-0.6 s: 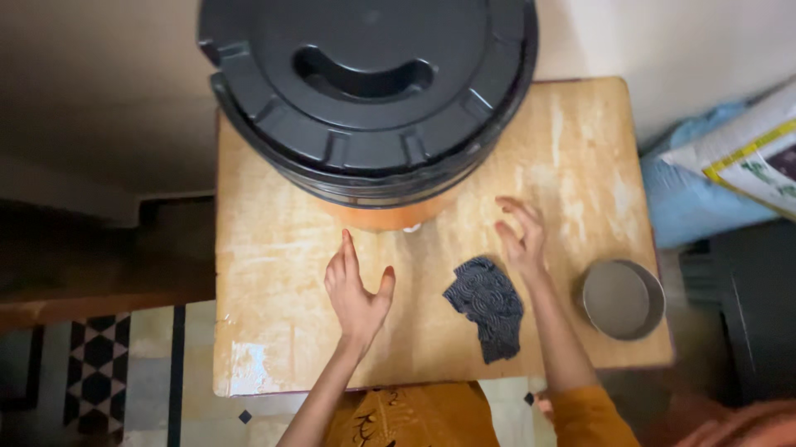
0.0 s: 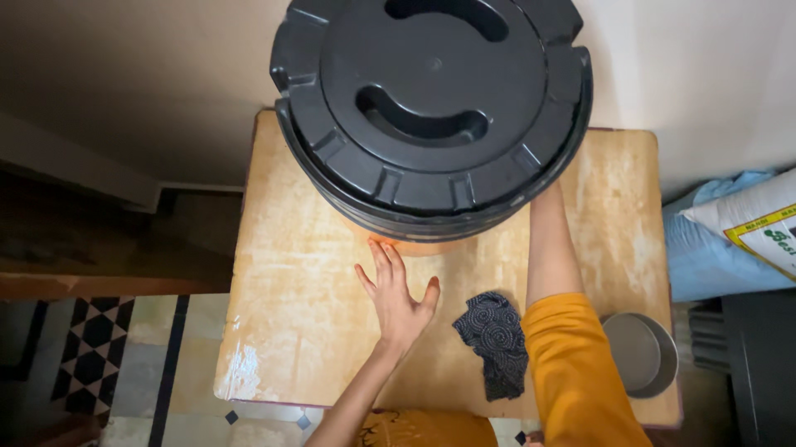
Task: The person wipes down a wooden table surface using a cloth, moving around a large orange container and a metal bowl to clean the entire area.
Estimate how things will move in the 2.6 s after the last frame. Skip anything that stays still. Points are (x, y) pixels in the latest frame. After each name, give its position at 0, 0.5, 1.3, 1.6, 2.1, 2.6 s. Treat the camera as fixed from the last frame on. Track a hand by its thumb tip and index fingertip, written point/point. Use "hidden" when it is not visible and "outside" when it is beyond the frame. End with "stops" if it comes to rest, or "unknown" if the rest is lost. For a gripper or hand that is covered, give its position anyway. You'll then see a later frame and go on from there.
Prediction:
large orange container with black lid: (429, 109) (448, 106) (370, 134) (381, 127) (390, 132) (322, 161)
left hand: (435, 282)/(386, 240) (442, 277)/(400, 234) (303, 237)/(285, 209) (334, 280)/(301, 239) (359, 297)/(317, 253) (222, 256)/(221, 235)
right hand: (533, 114)/(513, 118) (552, 122)/(529, 120) (518, 235)/(481, 221) (542, 141)/(522, 130) (506, 141)/(487, 133) (455, 221)/(454, 199)

